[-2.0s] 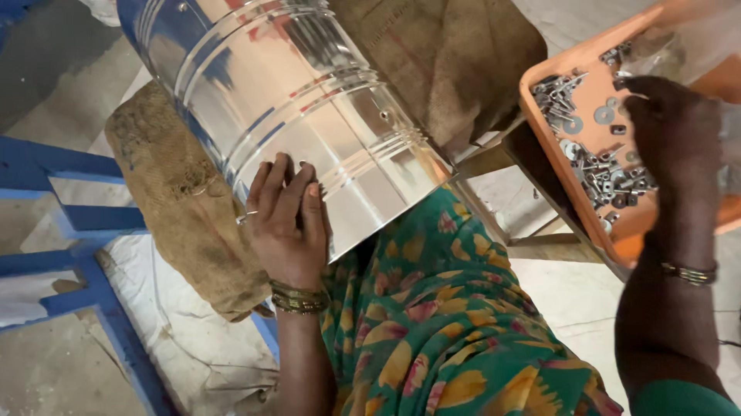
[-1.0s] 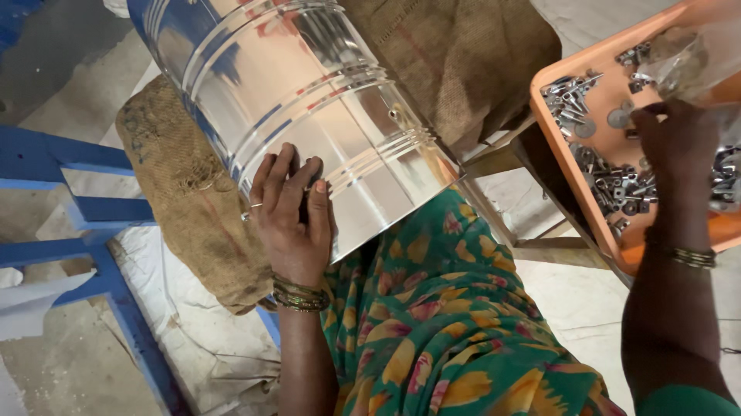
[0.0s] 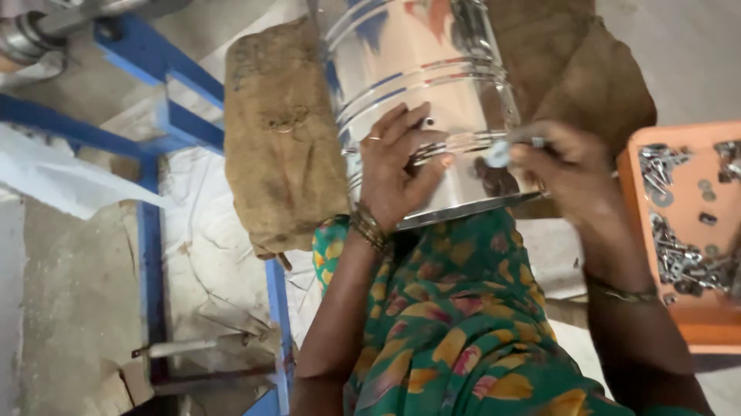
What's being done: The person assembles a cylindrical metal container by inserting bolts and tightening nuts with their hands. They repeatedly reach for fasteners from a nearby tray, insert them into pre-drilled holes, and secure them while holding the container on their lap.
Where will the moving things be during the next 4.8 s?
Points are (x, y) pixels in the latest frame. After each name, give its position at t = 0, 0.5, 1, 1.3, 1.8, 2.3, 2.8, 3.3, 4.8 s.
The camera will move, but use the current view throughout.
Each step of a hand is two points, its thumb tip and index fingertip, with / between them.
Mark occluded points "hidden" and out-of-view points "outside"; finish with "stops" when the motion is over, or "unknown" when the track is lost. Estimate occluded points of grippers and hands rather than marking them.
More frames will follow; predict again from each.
shiny steel cylindrical container: (419, 87) (399, 92) (391, 96) (393, 96) (393, 97) (387, 99) (387, 103) (395, 100) (428, 84)
flat metal washer: (498, 154) (423, 147) (414, 148) (417, 149) (408, 128) (404, 126) (403, 134) (406, 135) (427, 126)
steel hex bolt: (530, 142) (476, 138) (442, 147) (436, 150) (431, 121) (430, 121) (432, 127) (430, 129) (423, 123)
left hand: (443, 157)/(437, 138) (426, 156)/(415, 155) (421, 156)/(411, 155) (427, 158)/(418, 152) (440, 157)/(419, 150) (441, 156)/(417, 116) (443, 158)/(419, 115) (449, 158)/(418, 114) (400, 145)/(407, 98)
right hand: (520, 152)/(515, 143) (475, 155)/(465, 109) (457, 149)/(456, 137) (441, 156)/(447, 146) (442, 122)/(442, 117) (447, 127)/(440, 119) (443, 126)/(439, 118) (434, 125)/(430, 113) (701, 171)/(705, 166)

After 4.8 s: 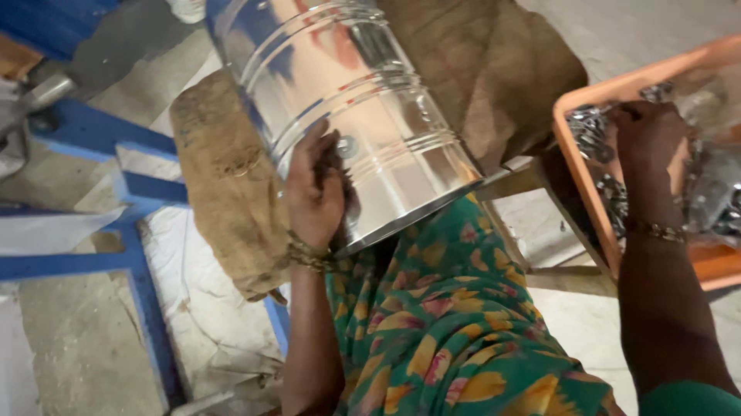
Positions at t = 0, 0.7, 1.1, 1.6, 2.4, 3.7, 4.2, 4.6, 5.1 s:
shiny steel cylindrical container: (338, 106) (301, 126) (283, 127) (274, 122) (269, 124) stops
steel hex bolt: (344, 144) (324, 152) (318, 153) stops
left hand: (328, 170)/(321, 125) (331, 159)/(321, 145) (324, 160)/(314, 150) (322, 165)/(311, 155) (320, 165)/(313, 155) (317, 166)/(309, 157) (319, 166)/(311, 157) (321, 166)/(312, 156) (323, 166)/(302, 146)
right hand: (625, 118)/(628, 113) (403, 283)/(391, 278) (383, 140)/(362, 136) (388, 132)/(362, 127) (383, 142)/(365, 138) (378, 144)/(354, 137) (381, 144)/(357, 137) (378, 141)/(352, 133) (385, 132)/(363, 127)

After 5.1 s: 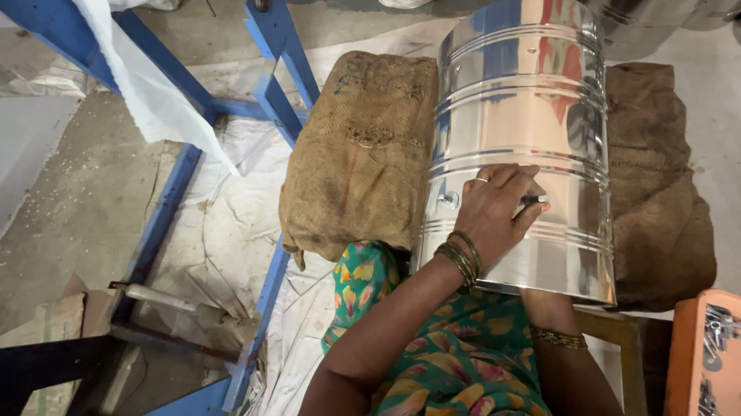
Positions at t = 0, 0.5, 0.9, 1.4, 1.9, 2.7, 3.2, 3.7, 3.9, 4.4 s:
shiny steel cylindrical container: (520, 150) (522, 151) (523, 150) (524, 147) (524, 147) (527, 151) (518, 160) (485, 163) (507, 171) (570, 178)
steel hex bolt: (542, 199) (543, 201) (543, 199) (544, 196) (544, 197) (533, 197) (445, 185) (415, 204) (428, 205) (508, 212)
left hand: (542, 210)/(535, 183) (543, 210)/(536, 192) (544, 209)/(536, 192) (545, 206)/(540, 177) (544, 206)/(539, 176) (535, 204)/(530, 192) (463, 203)/(449, 175) (427, 258)/(431, 217) (436, 256)/(441, 218) (562, 262)/(557, 208)
right hand: (554, 214)/(536, 197) (552, 214)/(534, 196) (552, 212)/(532, 194) (551, 207)/(532, 188) (555, 209)/(535, 187) (551, 221)/(537, 214) (544, 319)/(553, 311) (560, 278)/(564, 254) (578, 287)/(594, 243) (614, 312)/(633, 278)

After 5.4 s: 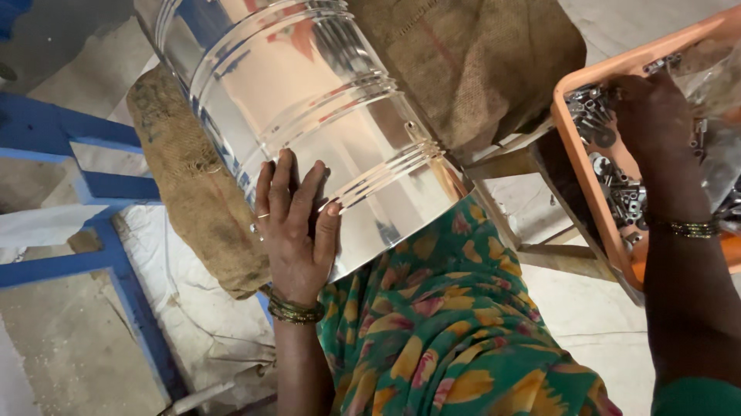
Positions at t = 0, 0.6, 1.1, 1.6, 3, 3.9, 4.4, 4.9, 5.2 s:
shiny steel cylindrical container: (303, 121) (302, 127) (304, 124) (303, 127) (283, 140) (250, 178) (244, 182) (240, 185) (239, 187)
flat metal washer: (603, 136) (603, 136) (594, 142) (595, 143) (453, 172) (266, 228) (280, 233) (291, 225) (317, 162)
steel hex bolt: hidden hidden hidden hidden (497, 139) (344, 186) (327, 207) (334, 198) (344, 143)
left hand: (333, 202)/(319, 168) (332, 202)/(316, 170) (332, 201)/(316, 169) (333, 201)/(316, 169) (326, 199)/(297, 166) (300, 216)/(288, 203) (313, 226)/(295, 208) (310, 227)/(293, 208) (296, 219)/(279, 202)
right hand: (616, 101)/(619, 90) (624, 118)/(641, 113) (590, 144)/(620, 130) (592, 142)/(621, 134) (477, 153)/(474, 147) (349, 185)/(346, 168) (329, 210)/(330, 205) (330, 205)/(328, 193) (342, 150)/(342, 139)

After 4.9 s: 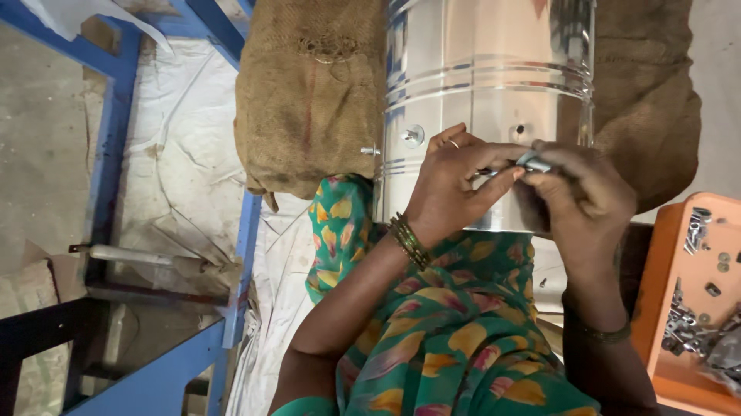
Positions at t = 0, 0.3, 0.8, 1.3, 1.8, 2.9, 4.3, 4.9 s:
shiny steel cylindrical container: (489, 95) (489, 95) (488, 96) (485, 94) (486, 90) (542, 76) (484, 84) (482, 83)
steel hex bolt: (411, 135) (411, 135) (411, 135) (411, 135) (411, 135) (412, 130) (401, 150) (401, 150)
flat metal washer: (527, 162) (558, 125) (526, 131) (518, 131) (521, 133) (534, 120) hidden hidden
steel hex bolt: (537, 165) (571, 126) (537, 132) (525, 129) (525, 137) (535, 116) (509, 140) (510, 141)
left hand: (517, 175)/(524, 149) (513, 160)/(517, 134) (510, 160)/(512, 137) (507, 158)/(508, 138) (510, 155)/(510, 140) (505, 142)/(505, 133) (517, 151)/(512, 137) (522, 152)/(507, 139)
right hand: (537, 169)/(546, 157) (574, 131)/(585, 122) (547, 132)/(551, 124) (559, 133)/(533, 109) (578, 135)/(567, 94) (702, 244)/(704, 241) (519, 167)/(503, 153) (519, 166)/(501, 150)

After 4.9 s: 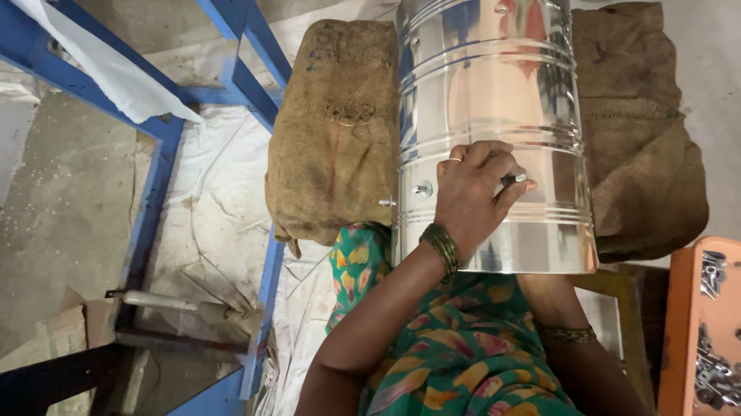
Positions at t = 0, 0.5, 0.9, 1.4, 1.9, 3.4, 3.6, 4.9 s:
right hand: (532, 202)/(514, 187) (532, 202)/(512, 186) (528, 213)/(512, 194) (520, 213)/(505, 196) (516, 213)/(500, 197) (508, 217)/(491, 204) (508, 215)/(489, 203) (507, 209)/(488, 200)

